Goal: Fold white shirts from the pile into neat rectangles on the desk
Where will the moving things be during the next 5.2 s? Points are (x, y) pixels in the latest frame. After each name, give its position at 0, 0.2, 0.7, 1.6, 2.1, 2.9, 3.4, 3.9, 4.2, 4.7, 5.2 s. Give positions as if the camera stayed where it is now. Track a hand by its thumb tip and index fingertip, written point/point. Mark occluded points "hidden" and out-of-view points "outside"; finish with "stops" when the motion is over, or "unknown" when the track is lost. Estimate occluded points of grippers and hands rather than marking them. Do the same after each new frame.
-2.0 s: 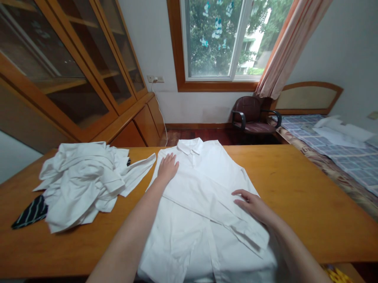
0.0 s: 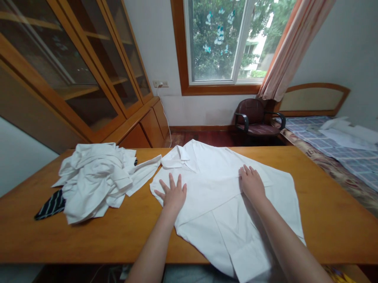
white collared shirt: (223, 197) (226, 198) (226, 200) (226, 201) stops
left hand: (184, 185)/(179, 175) (187, 197)/(181, 185) (200, 182)/(202, 174) (188, 182)/(186, 172) (188, 184)/(185, 174) (177, 180)/(171, 170) (162, 189)/(158, 179) (161, 185)/(163, 174) (196, 174)/(195, 166) (192, 168)/(189, 160) (190, 166)/(184, 159)
right hand: (242, 177)/(240, 168) (227, 184)/(229, 176) (223, 185)/(222, 175) (245, 170)/(245, 163) (213, 183)/(213, 173) unknown

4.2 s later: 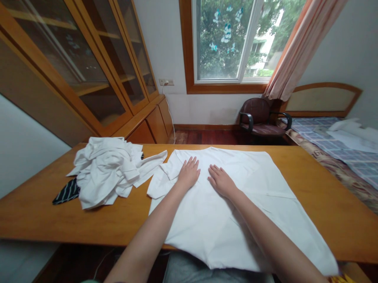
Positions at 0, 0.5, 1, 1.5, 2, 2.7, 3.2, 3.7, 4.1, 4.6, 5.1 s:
white collared shirt: (228, 199) (228, 199) (228, 199) (228, 199) (221, 199) (220, 198) (220, 198) (220, 198) (220, 198) (221, 194) (220, 191)
left hand: (199, 170)/(199, 162) (196, 164)/(193, 156) (194, 162)/(188, 155) (194, 163)/(187, 155) (189, 163)/(182, 156) (188, 163)/(182, 156) (188, 163)/(182, 156) (188, 163)/(182, 156) (192, 164)/(190, 157) (193, 194)/(195, 182) (192, 190)/(193, 178)
right hand: (210, 178)/(208, 169) (201, 169)/(203, 160) (230, 158)/(234, 152) (254, 160)/(259, 156) (227, 171)/(227, 163) (252, 176)/(254, 167) (241, 177)/(241, 168) (238, 180)/(239, 172) (239, 178)/(240, 169) (252, 181)/(249, 174) (261, 180)/(257, 172)

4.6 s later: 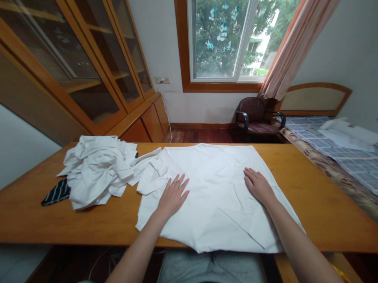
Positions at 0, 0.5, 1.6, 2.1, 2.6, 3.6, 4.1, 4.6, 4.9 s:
white collared shirt: (215, 191) (215, 188) (214, 186) (214, 186) (214, 186) (223, 190) stops
left hand: (187, 191)/(190, 180) (186, 188)/(188, 176) (183, 185)/(186, 177) (183, 185)/(186, 177) (181, 184)/(187, 179) (186, 182)/(185, 171) (186, 183)/(185, 171) (184, 184)/(186, 174) (180, 199)/(185, 193)
right hand: (246, 178)/(243, 171) (254, 176)/(251, 169) (260, 189)/(262, 180) (210, 199)/(209, 185) (217, 209)/(214, 191) (225, 196)/(222, 187) (202, 187)/(202, 174) (221, 182)/(222, 170) (221, 182)/(222, 170)

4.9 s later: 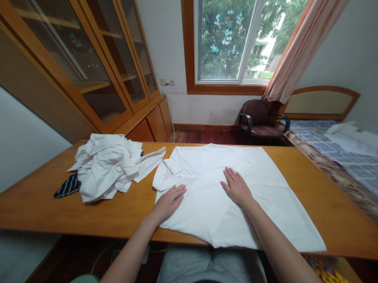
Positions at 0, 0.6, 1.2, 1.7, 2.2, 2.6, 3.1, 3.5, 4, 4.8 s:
white collared shirt: (226, 190) (224, 190) (223, 189) (221, 187) (234, 190) (234, 189) (234, 190) (235, 190) (228, 187) (228, 187)
left hand: (182, 197)/(188, 191) (159, 186)/(151, 175) (158, 185)/(153, 173) (169, 174)/(174, 163) (210, 190)/(218, 187) (213, 218)/(217, 203) (188, 225)/(206, 213) (200, 245)/(211, 223) (200, 255)/(212, 222) (203, 167)/(204, 160)

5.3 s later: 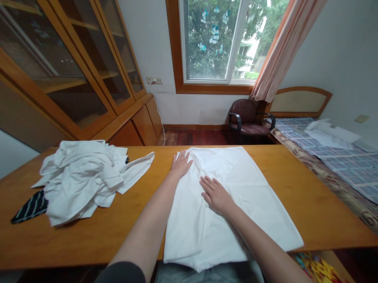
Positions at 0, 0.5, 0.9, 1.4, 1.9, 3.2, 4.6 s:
white collared shirt: (223, 201) (223, 201) (223, 201) (219, 197) (213, 195) (224, 199) (216, 198)
left hand: (192, 161)/(190, 154) (198, 171)/(201, 163) (197, 165)/(197, 157) (175, 170)/(174, 160) (169, 180)/(164, 168) (217, 179)/(222, 173) (184, 186)/(182, 177)
right hand: (204, 194)/(199, 182) (204, 195)/(199, 184) (207, 201)/(200, 190) (201, 194)/(196, 184) (196, 190)/(191, 181) (226, 181)/(221, 178) (206, 201)/(202, 188)

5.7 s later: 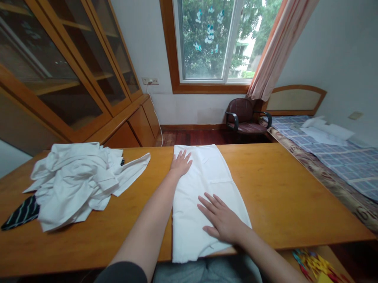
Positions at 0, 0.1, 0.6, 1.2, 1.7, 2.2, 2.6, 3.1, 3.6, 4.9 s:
white collared shirt: (205, 198) (205, 198) (205, 198) (205, 198) (191, 203) (192, 204) (204, 196) (217, 192) (211, 190) (197, 197)
left hand: (191, 161)/(190, 153) (190, 159)/(189, 152) (181, 159)/(183, 154) (168, 176)/(163, 170) (165, 184)/(159, 171) (172, 173)/(174, 160) (203, 171)/(208, 162) (203, 183)/(205, 175) (195, 188)/(194, 191) (148, 184)/(150, 177)
right hand: (206, 228)/(197, 207) (206, 229)/(198, 208) (209, 191)/(205, 181) (203, 191)/(200, 181) (200, 193)/(196, 185) (208, 194)/(202, 188) (212, 186)/(207, 177) (231, 172)/(219, 177) (224, 186)/(220, 178) (241, 178)/(240, 172)

